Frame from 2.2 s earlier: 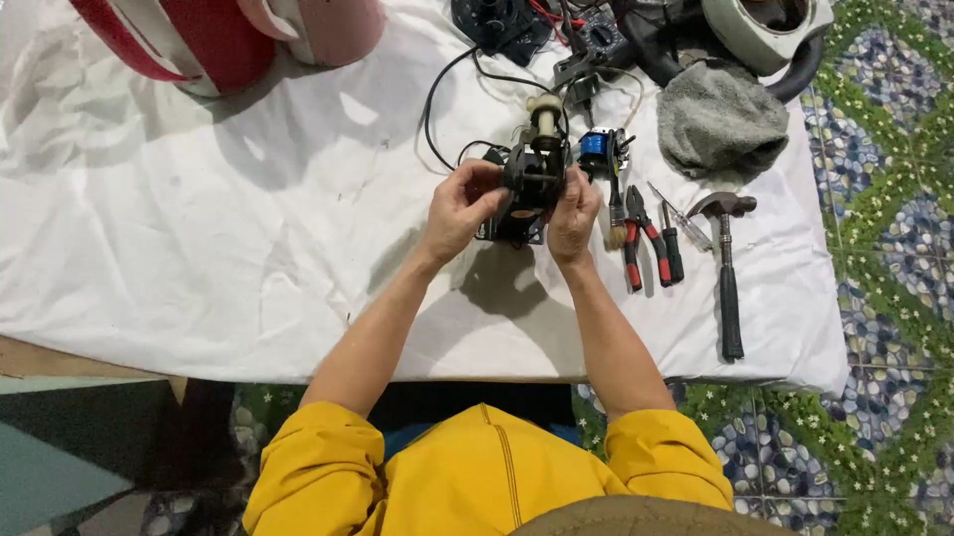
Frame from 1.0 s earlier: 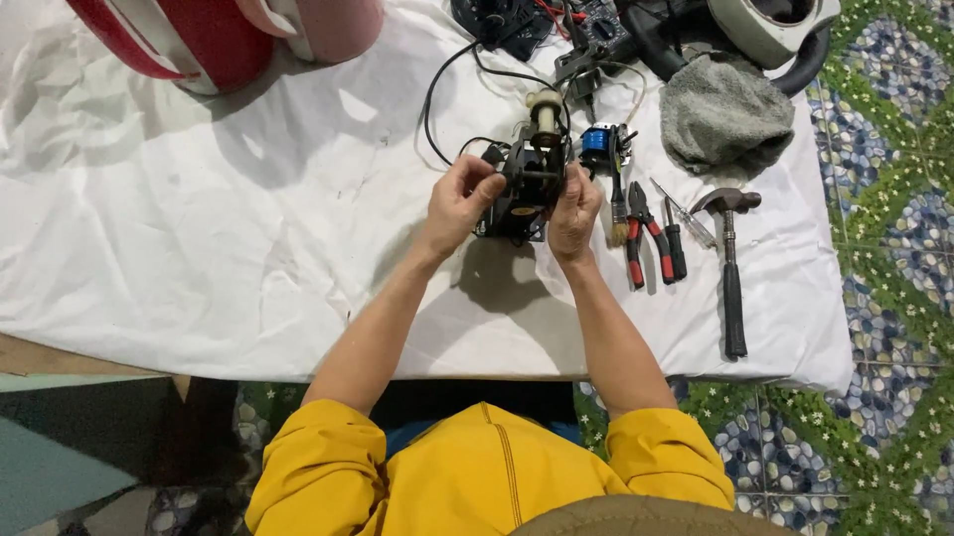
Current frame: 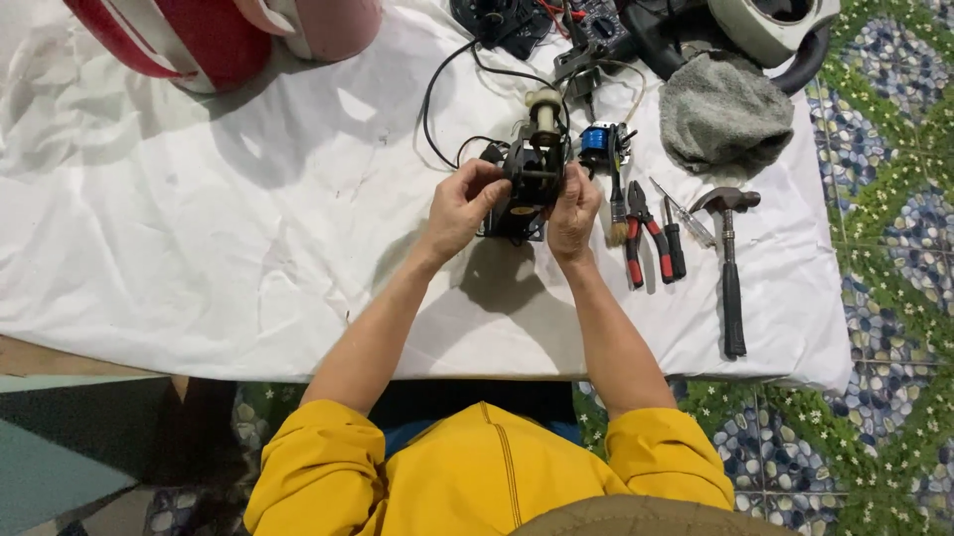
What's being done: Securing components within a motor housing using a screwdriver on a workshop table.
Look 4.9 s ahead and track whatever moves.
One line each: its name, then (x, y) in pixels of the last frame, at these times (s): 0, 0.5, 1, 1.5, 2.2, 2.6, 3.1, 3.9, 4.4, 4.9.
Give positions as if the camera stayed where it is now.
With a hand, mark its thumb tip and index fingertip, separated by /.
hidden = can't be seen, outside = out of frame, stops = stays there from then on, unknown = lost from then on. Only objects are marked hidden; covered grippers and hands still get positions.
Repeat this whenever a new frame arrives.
left hand: (506, 183)/(505, 174) (508, 184)/(501, 180) (507, 186)/(502, 178) (513, 191)/(506, 177) (510, 183)/(506, 176) (508, 183)/(507, 174) (510, 184)/(511, 178) (508, 169)/(508, 153) (511, 163)/(510, 169) (516, 162)/(511, 160)
right hand: (576, 168)/(546, 189) (575, 170)/(547, 174) (575, 166)/(547, 187) (576, 167)/(546, 184) (578, 170)/(546, 171) (582, 169)/(553, 192) (571, 165)/(551, 196) (564, 160)/(553, 191) (563, 162)/(551, 190) (564, 169)/(561, 175)

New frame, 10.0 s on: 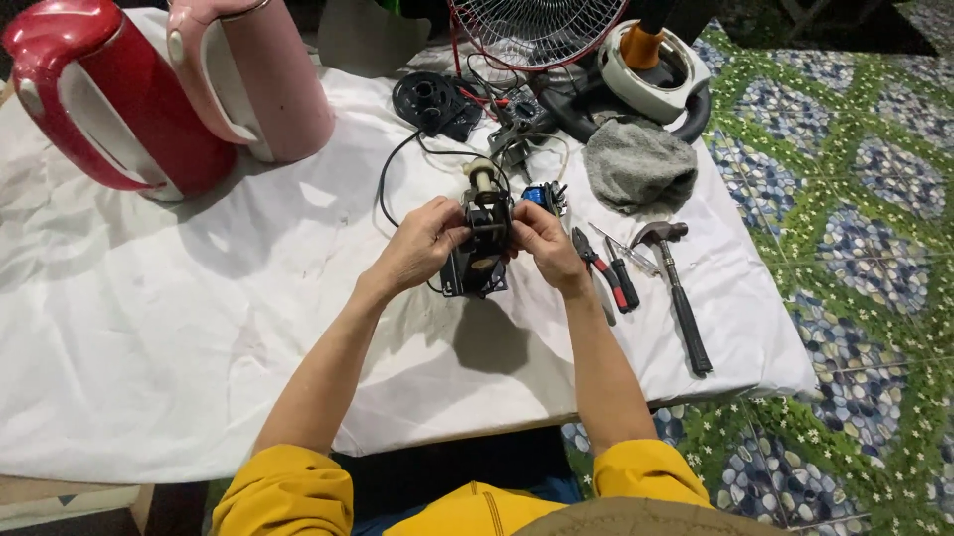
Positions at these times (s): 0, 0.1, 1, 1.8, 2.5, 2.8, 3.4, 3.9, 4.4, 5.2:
left hand: (471, 229)/(462, 227) (471, 228)/(462, 227) (470, 228)/(463, 226) (470, 229)/(462, 225) (471, 228)/(462, 226) (469, 227)/(462, 225) (469, 228)/(462, 225) (470, 230)/(462, 226) (469, 230)/(460, 228) (441, 508)/(472, 494)

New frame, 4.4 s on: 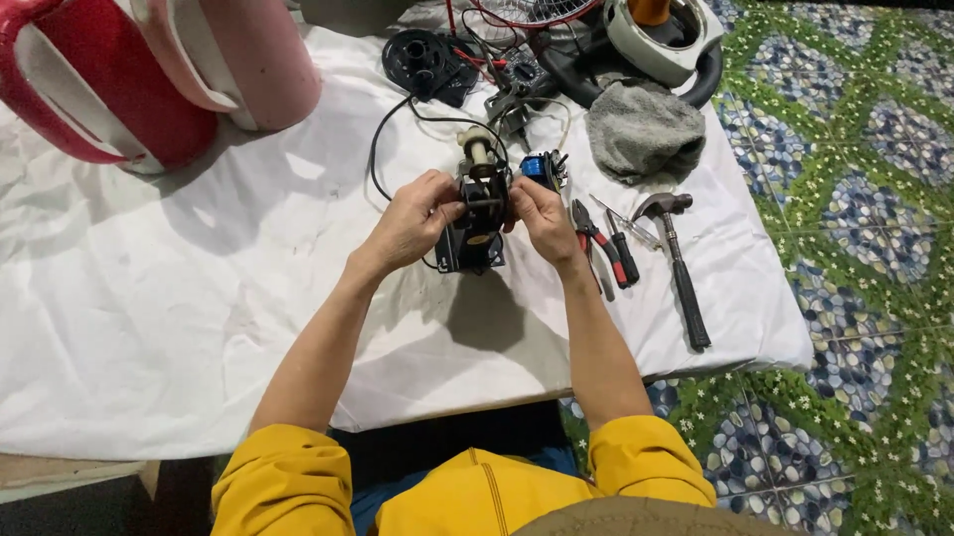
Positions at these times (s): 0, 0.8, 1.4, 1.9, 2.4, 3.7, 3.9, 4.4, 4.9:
left hand: (465, 204)/(456, 201) (432, 509)/(465, 489) (383, 514)/(423, 514) (425, 474)/(460, 441) (447, 228)/(432, 213) (465, 213)/(471, 203) (463, 215)/(469, 201) (463, 216)/(465, 205) (467, 221)/(463, 214)

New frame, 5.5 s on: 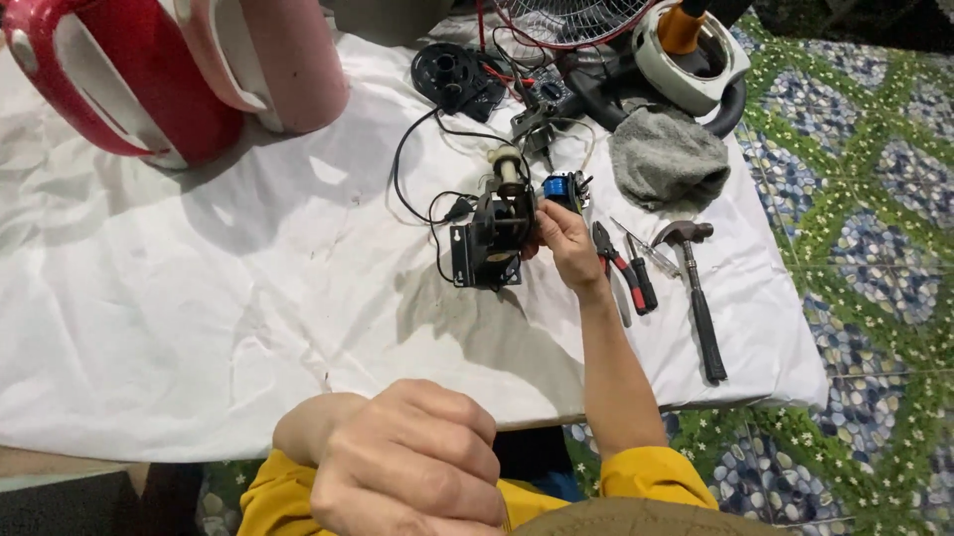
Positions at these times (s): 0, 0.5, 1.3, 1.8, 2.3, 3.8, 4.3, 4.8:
left hand: outside/(494, 532) outside (483, 224)/(480, 215) (483, 217)/(482, 211) stops

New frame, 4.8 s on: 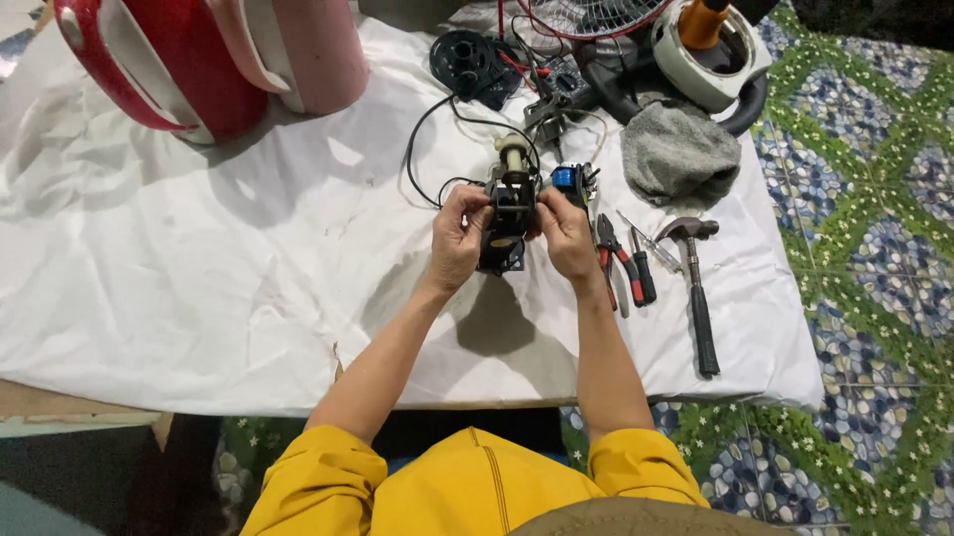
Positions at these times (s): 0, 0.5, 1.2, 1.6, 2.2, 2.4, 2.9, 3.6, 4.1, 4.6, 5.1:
left hand: (488, 202)/(488, 201) (489, 202)/(487, 201) (491, 204)/(492, 202) (488, 205)/(489, 202) (484, 205)/(491, 205) (486, 205)/(492, 204) (487, 205)/(492, 205) (489, 205)/(493, 209) (490, 224)/(485, 199) (498, 227)/(495, 209) (488, 222)/(493, 208)
right hand: (537, 204)/(528, 218) (540, 205)/(530, 209) (540, 206)/(528, 211) (540, 204)/(531, 206) (543, 200)/(531, 222) (541, 206)/(532, 208) (539, 200)/(524, 218) (542, 199)/(531, 218) (540, 204)/(528, 212) (553, 224)/(530, 205) (553, 226)/(533, 198)

